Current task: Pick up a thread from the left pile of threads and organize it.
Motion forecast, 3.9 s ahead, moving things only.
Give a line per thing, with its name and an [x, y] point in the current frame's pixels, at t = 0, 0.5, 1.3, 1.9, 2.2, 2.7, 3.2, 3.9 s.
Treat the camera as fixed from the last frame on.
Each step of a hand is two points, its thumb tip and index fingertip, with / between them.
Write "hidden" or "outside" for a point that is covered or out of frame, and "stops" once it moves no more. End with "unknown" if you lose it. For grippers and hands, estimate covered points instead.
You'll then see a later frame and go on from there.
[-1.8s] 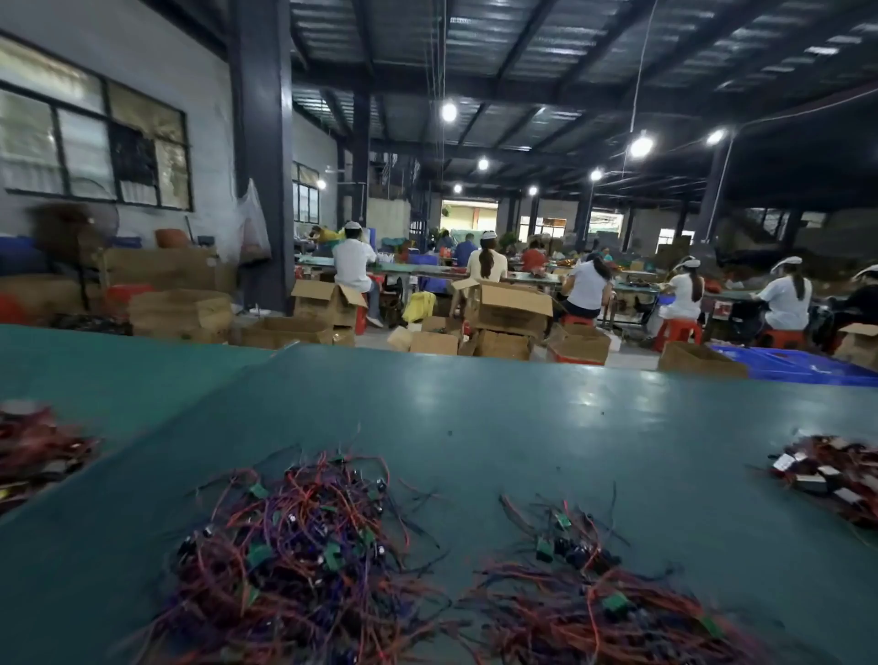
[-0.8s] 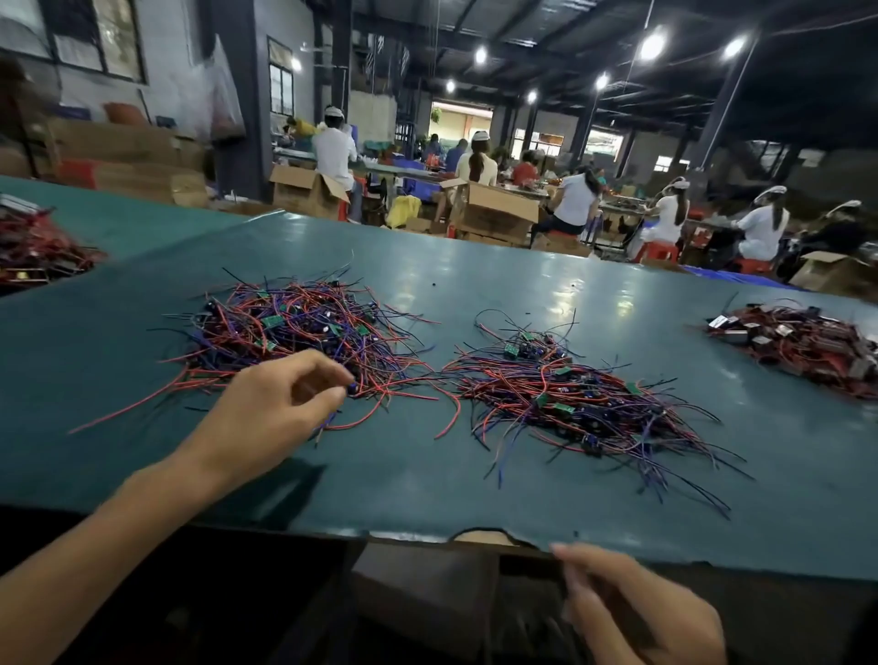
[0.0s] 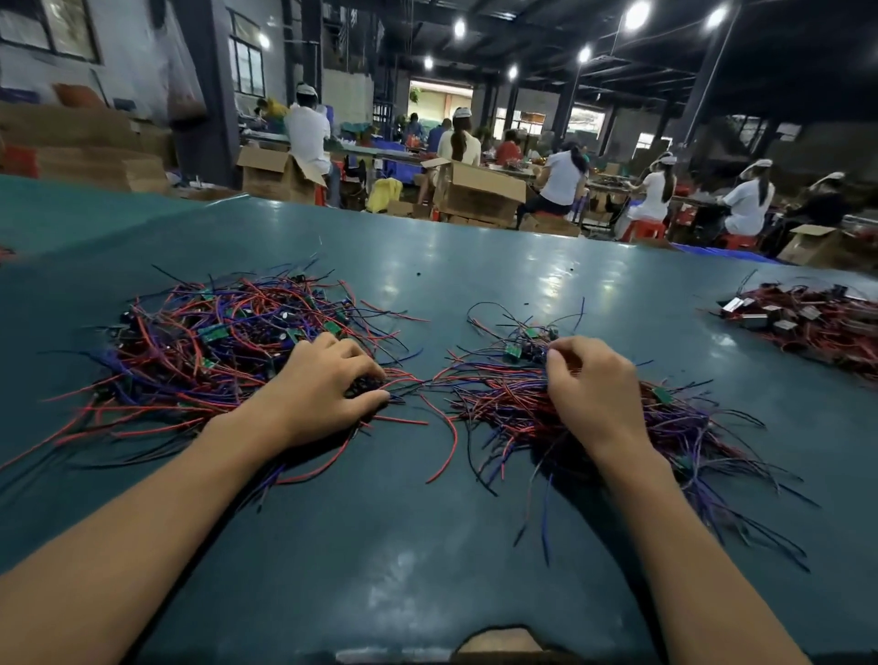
small circuit board with colored wires: hidden hidden hidden hidden [324, 390] [356, 336] [371, 318] [397, 350]
left hand: [391, 390]/[386, 371] [387, 396]/[382, 372] [397, 381]/[393, 353] [331, 376]/[354, 354] [347, 411]/[339, 398] [365, 348]/[364, 314] [340, 317]/[370, 297] [400, 363]/[395, 335]
right hand: [554, 353]/[547, 350] [797, 230]/[733, 203] [415, 396]/[410, 395] [448, 392]/[441, 390] [452, 391]/[438, 384] [458, 368]/[459, 314] [447, 335]/[499, 312] [419, 336]/[405, 354]

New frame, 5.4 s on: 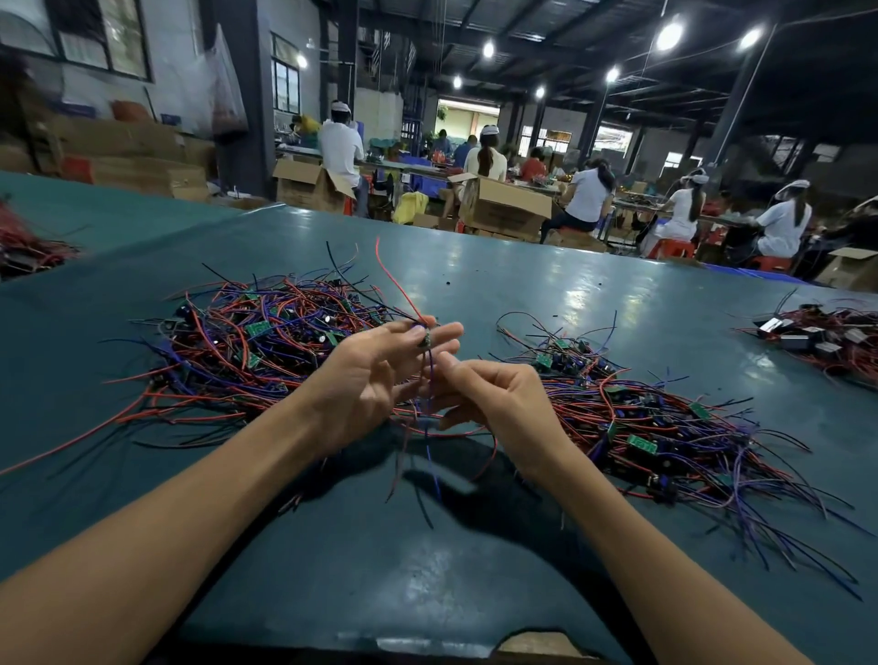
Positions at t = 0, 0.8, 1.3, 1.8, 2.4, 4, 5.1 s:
small circuit board with colored wires: [427, 339] [424, 346] [393, 323] [408, 325] [452, 359] hidden hidden
small circuit board with colored wires: hidden hidden hidden hidden hidden [330, 346] [444, 369]
left hand: [423, 331]/[434, 325] [422, 331]/[435, 333] [388, 309]/[415, 315] [407, 326]/[433, 325] [443, 362]/[440, 343] [349, 347]/[338, 326] [435, 377]/[466, 331]
right hand: [442, 359]/[424, 380] [432, 379]/[418, 405] [427, 389]/[412, 448] [472, 337]/[436, 381] [457, 353]/[445, 369] [684, 351]/[776, 335] [457, 362]/[452, 355]

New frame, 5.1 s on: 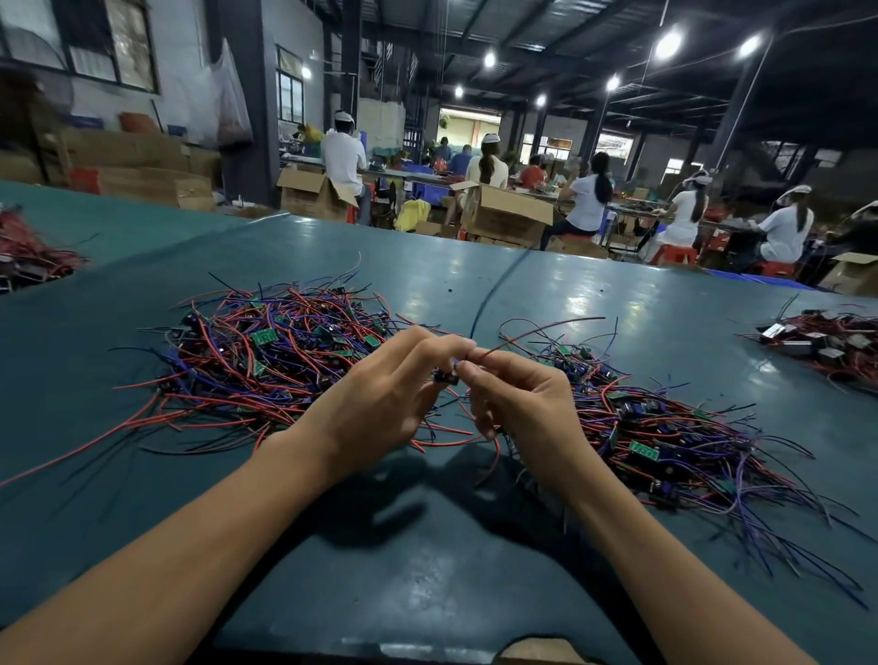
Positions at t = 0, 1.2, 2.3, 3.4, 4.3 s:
small circuit board with colored wires: [446, 374] [425, 323] [544, 338] [512, 342] [634, 382]
left hand: [437, 382]/[467, 337] [401, 330]/[401, 315] [432, 361]/[428, 371] [381, 337]/[385, 322] [323, 341]/[322, 337]
right hand: [458, 368]/[454, 360] [488, 346]/[477, 351] [549, 322]/[539, 340] [526, 343]/[518, 336] [642, 359]/[650, 383]

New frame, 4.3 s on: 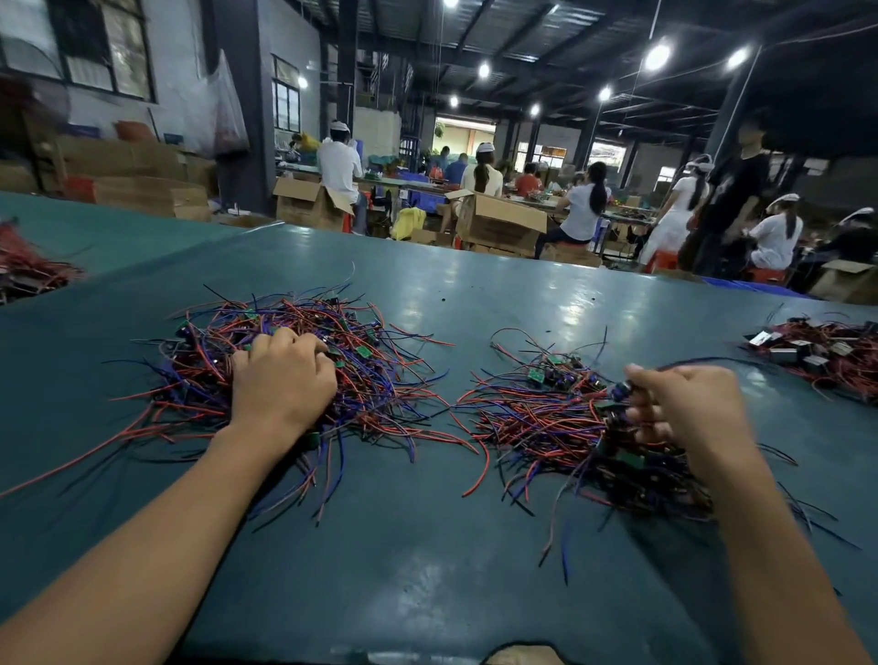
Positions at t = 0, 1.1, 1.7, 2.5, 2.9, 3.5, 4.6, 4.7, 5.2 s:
small circuit board with colored wires: hidden [370, 303] [430, 345] [405, 345] [436, 365] [454, 372] [440, 370] [443, 372] [430, 354]
left hand: [317, 353]/[316, 349] [374, 319]/[368, 294] [421, 353]/[430, 335] [408, 358]/[407, 326] [427, 364]/[427, 328] [405, 346]/[402, 310] [440, 358]/[441, 385] [442, 361]/[444, 387] [433, 343]/[446, 350]
right hand: [628, 370]/[636, 393] [473, 343]/[474, 364] [459, 334]/[446, 349] [438, 361]/[436, 361] [438, 350]/[438, 366] [452, 341]/[454, 371] [472, 334]/[461, 346] [494, 328]/[482, 340] [505, 325]/[491, 322]

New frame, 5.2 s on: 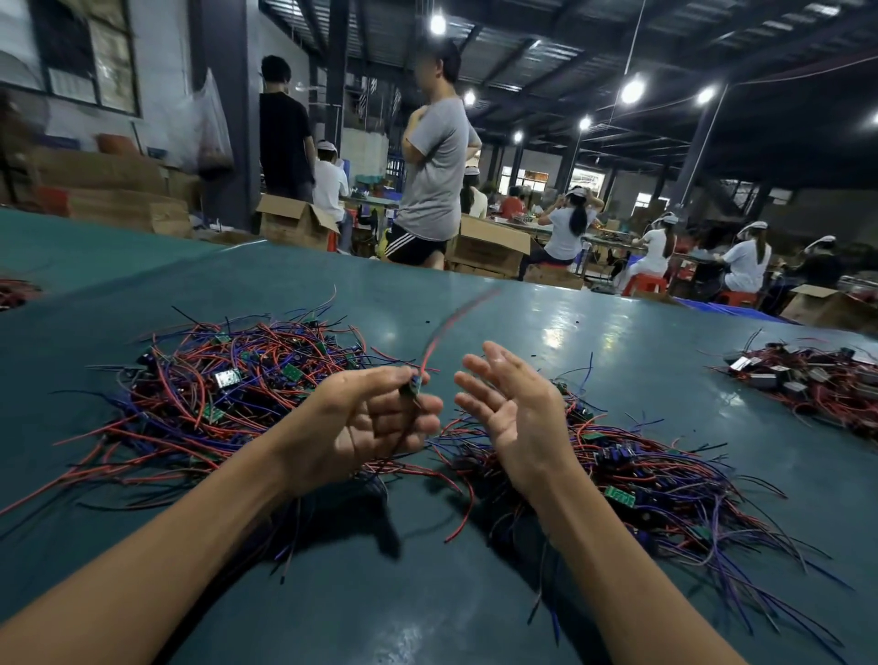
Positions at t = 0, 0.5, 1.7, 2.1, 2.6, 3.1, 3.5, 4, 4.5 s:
small circuit board with colored wires: [410, 387] [409, 372] [367, 358] [385, 366] [434, 389] [609, 434] [633, 440] stops
left hand: [414, 375]/[427, 382] [401, 368]/[413, 369] [363, 357]/[399, 345] [379, 356]/[388, 359] [433, 417]/[429, 394] [396, 377]/[397, 396] [286, 372]/[292, 350] [297, 368]/[291, 350] [298, 359]/[265, 375]
right hand: [490, 355]/[475, 350] [417, 378]/[385, 396] [427, 382]/[405, 425] [433, 375]/[406, 399] [439, 371]/[431, 378] [625, 427]/[620, 432] [652, 426]/[664, 447] [411, 422]/[425, 435] [397, 437]/[397, 437]

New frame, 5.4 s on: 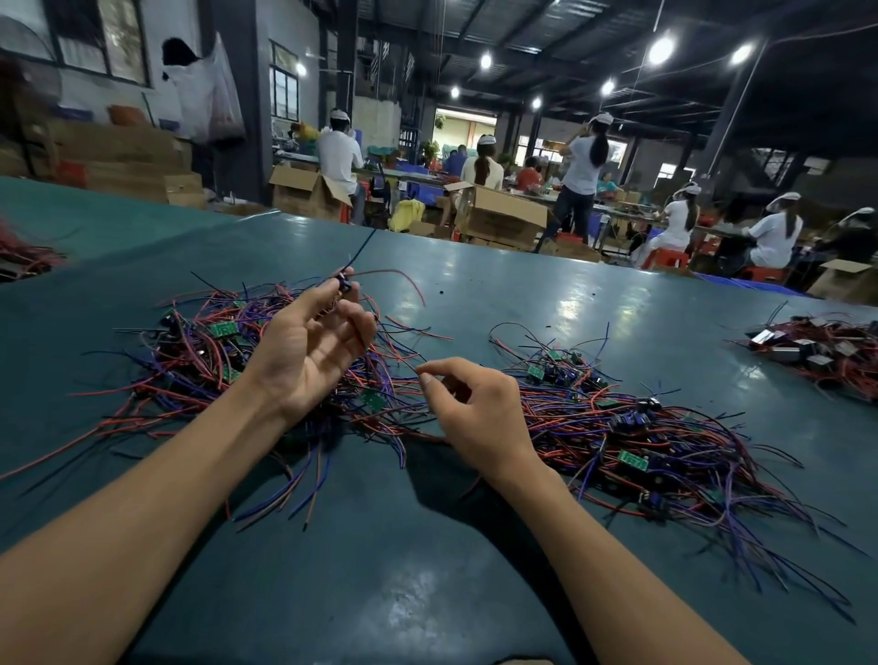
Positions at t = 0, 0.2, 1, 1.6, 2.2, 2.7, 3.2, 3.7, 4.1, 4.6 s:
small circuit board with colored wires: [342, 284] [357, 267] [435, 378] [454, 429] [416, 341] [385, 329] [386, 327] [382, 313] [400, 327] [419, 350]
left hand: [341, 283]/[353, 285] [356, 276]/[386, 269] [433, 377]/[436, 383] [458, 429]/[455, 435] [417, 344]/[416, 345] [389, 321]/[381, 334] [384, 329]/[395, 331] [380, 313]/[418, 323] [394, 321]/[427, 335] [423, 368]/[419, 364]
right hand: [426, 376]/[420, 371] [430, 357]/[422, 339] [447, 335]/[435, 347] [513, 336]/[499, 342] [438, 342]/[414, 373] [397, 385]/[388, 414] [390, 397]/[422, 446] [425, 357]/[433, 409] [426, 358]/[433, 409] [443, 332]/[418, 355]

